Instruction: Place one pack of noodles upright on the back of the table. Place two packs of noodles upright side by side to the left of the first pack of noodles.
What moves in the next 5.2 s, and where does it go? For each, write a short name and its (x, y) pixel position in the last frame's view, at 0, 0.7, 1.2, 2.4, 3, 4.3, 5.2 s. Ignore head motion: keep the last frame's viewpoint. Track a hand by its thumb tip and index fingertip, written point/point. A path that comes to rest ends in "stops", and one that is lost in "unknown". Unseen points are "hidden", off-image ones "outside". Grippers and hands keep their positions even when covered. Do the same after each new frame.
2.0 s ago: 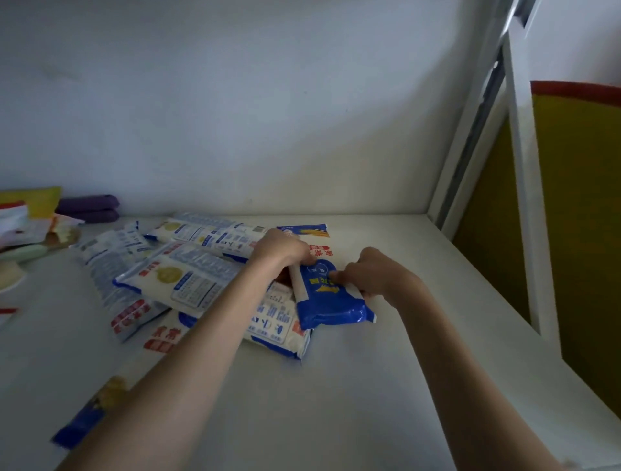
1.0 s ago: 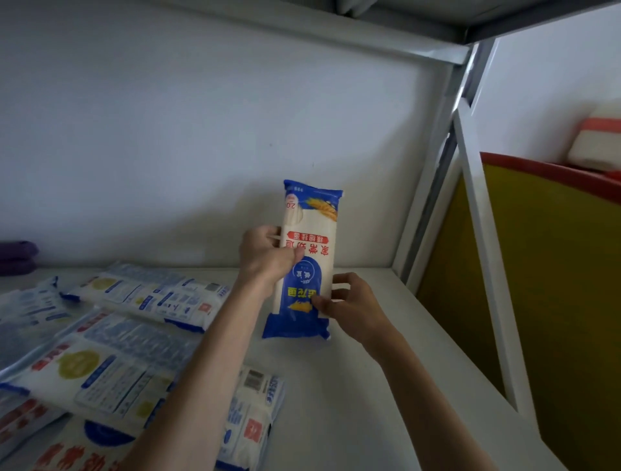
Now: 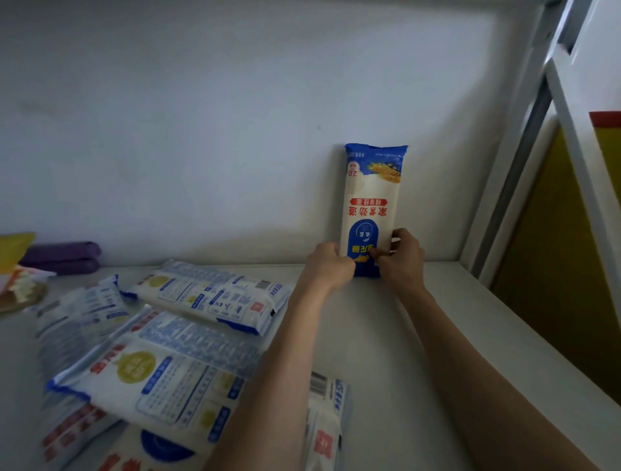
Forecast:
blue and white noodle pack: (194, 384) (220, 395) (298, 342) (307, 235) (310, 222) (312, 208) (312, 208)
blue and white noodle pack: (209, 293) (209, 293) (209, 293) (209, 293) (209, 293) (209, 293) (189, 301)
left hand: (346, 269)/(353, 267) (213, 254)/(215, 257) (239, 280)/(236, 273) (306, 267)/(298, 243) (309, 268)/(298, 265) (243, 234)/(235, 238) (190, 284)/(184, 279)
right hand: (372, 252)/(389, 237) (215, 375)/(251, 373) (297, 314)/(313, 313) (327, 271)/(328, 260) (331, 262)/(331, 257) (295, 268)/(306, 264) (231, 300)/(245, 288)

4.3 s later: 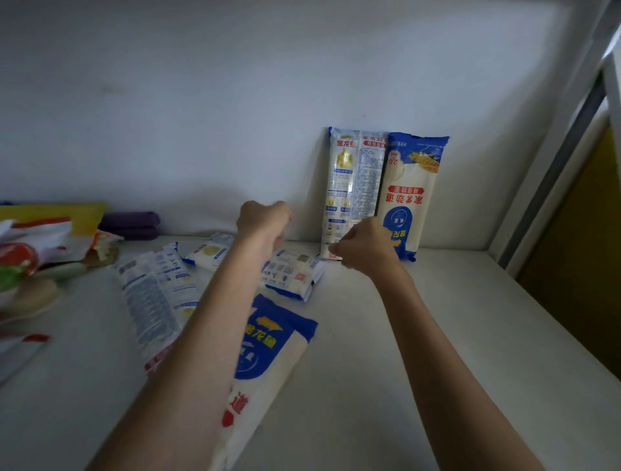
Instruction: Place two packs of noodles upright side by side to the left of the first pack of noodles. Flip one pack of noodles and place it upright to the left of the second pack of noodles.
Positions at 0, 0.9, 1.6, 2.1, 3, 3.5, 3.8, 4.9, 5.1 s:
blue and white noodle pack: (267, 266) (236, 264) (232, 230) (262, 205) (277, 199) (286, 194) stops
blue and white noodle pack: (247, 379) (247, 379) (247, 379) (247, 379) (247, 379) (247, 379) (247, 379) (247, 379) (215, 386)
left hand: (292, 213)/(283, 216) (244, 254)/(239, 249) (246, 242)/(240, 221) (274, 242)/(266, 216) (274, 259)/(272, 244) (281, 251)/(265, 253) (282, 253)/(269, 252) (261, 280)/(261, 263) (251, 308)/(256, 293)
right hand: (334, 247)/(344, 243) (276, 271)/(290, 261) (273, 259)/(287, 233) (278, 249)/(290, 231) (303, 253)/(308, 245) (300, 251)/(311, 247) (307, 249)/(310, 247) (268, 300)/(287, 303) (269, 320)/(283, 316)

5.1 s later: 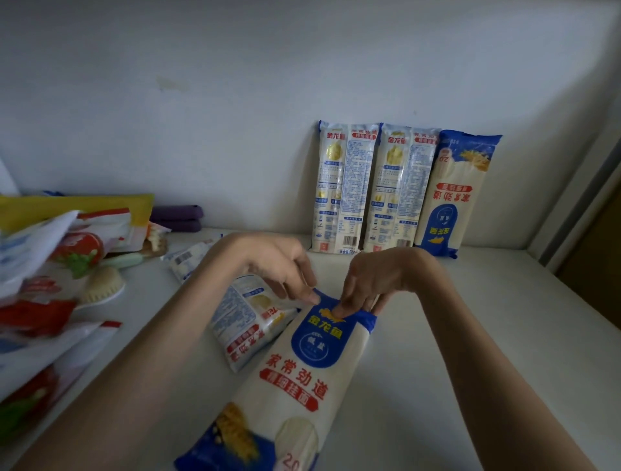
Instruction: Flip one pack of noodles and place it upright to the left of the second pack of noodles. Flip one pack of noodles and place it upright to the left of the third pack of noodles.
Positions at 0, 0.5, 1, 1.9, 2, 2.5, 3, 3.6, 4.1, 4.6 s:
blue and white noodle pack: (296, 374) (330, 317) (333, 255) (302, 207) (294, 206) (278, 200) (282, 193) (286, 187) stops
left hand: (318, 301)/(315, 286) (334, 287)/(328, 294) (331, 235)/(327, 234) (292, 253)/(291, 223) (286, 250)/(282, 222) (276, 241)/(264, 216) (276, 242)/(260, 219) (274, 232)/(263, 215) (267, 237)/(258, 217) (218, 248)/(189, 249)
right hand: (333, 313)/(340, 310) (352, 249)/(354, 248) (363, 193)/(378, 176) (312, 251)/(317, 237) (302, 257)/(310, 239) (295, 246)/(302, 230) (295, 242)/(304, 227) (298, 245)/(302, 237) (277, 253)/(288, 252) (224, 282)/(257, 286)

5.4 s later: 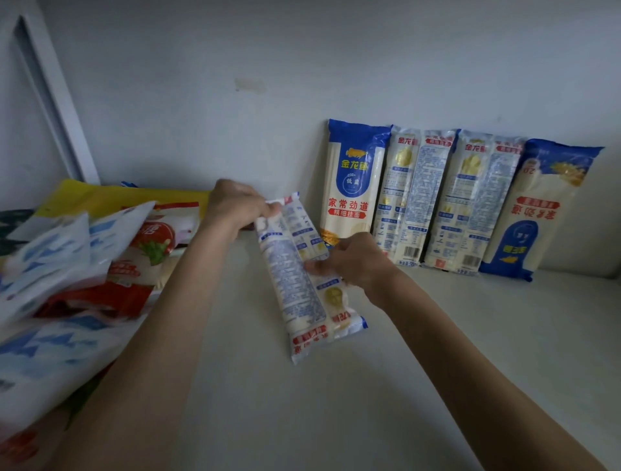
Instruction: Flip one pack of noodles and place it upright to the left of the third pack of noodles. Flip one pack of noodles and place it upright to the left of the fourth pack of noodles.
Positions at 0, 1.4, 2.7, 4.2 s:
blue and white noodle pack: (535, 211) (535, 211) (535, 211) (550, 221)
blue and white noodle pack: (304, 275) (294, 207) (298, 189) (312, 190)
left hand: (283, 206)/(270, 206) (279, 255)/(283, 220) (287, 231)/(277, 212) (494, 268)/(488, 242)
right hand: (305, 268)/(320, 264) (296, 254)/(308, 232) (338, 240)/(350, 227) (523, 263)/(542, 253)

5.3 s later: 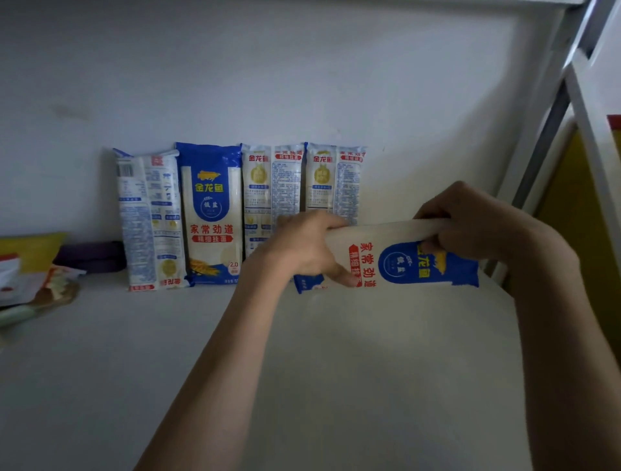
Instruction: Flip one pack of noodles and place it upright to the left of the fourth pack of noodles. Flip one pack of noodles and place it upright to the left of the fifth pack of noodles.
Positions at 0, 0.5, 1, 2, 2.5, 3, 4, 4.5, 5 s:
blue and white noodle pack: (383, 257) (372, 242) (382, 232) (378, 230) (391, 220) (391, 221) (387, 209) stops
blue and white noodle pack: (333, 199) (333, 199) (333, 199) (333, 199) (333, 199) (333, 199) (334, 213) (342, 225) (367, 269)
left hand: (362, 280)/(356, 239) (356, 255)/(342, 250) (384, 273)/(372, 255) (366, 279)/(360, 268) (386, 284)/(376, 259) (365, 280)/(370, 275) (321, 256)/(334, 250) (304, 258)/(311, 257) (334, 244)/(333, 247)
right hand: (423, 245)/(411, 233) (406, 205)/(457, 180) (400, 224)/(398, 224) (386, 279)/(383, 250) (402, 265)/(397, 244) (389, 272)/(406, 261) (341, 246)/(346, 232) (341, 252)/(341, 230) (355, 251)/(353, 238)

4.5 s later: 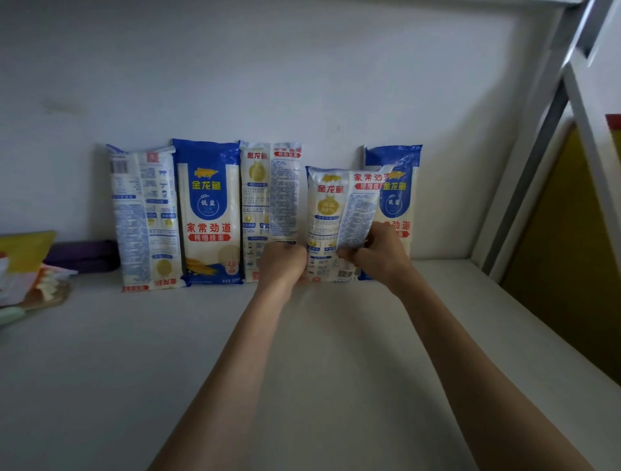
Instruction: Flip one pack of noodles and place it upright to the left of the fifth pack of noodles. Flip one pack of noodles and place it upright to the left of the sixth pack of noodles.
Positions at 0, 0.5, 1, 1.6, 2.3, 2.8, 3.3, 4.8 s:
blue and white noodle pack: (342, 223) (366, 267) (346, 268) (343, 225) (375, 242) (343, 226) (335, 220) (332, 215)
blue and white noodle pack: (271, 209) (271, 209) (271, 209) (271, 209) (271, 209) (271, 209) (271, 209) (256, 206)
left hand: (303, 256)/(311, 256) (335, 242)/(334, 245) (317, 231)/(305, 229) (304, 218)/(294, 208) (350, 291)/(349, 260) (338, 268)/(333, 247) (331, 291)/(320, 260) (279, 250)/(288, 245)
right hand: (342, 250)/(341, 228) (357, 249)/(355, 236) (391, 250)/(367, 254) (385, 218)/(392, 227) (395, 163)/(406, 173) (361, 245)/(370, 226) (347, 274)/(350, 247) (341, 247)/(342, 248)

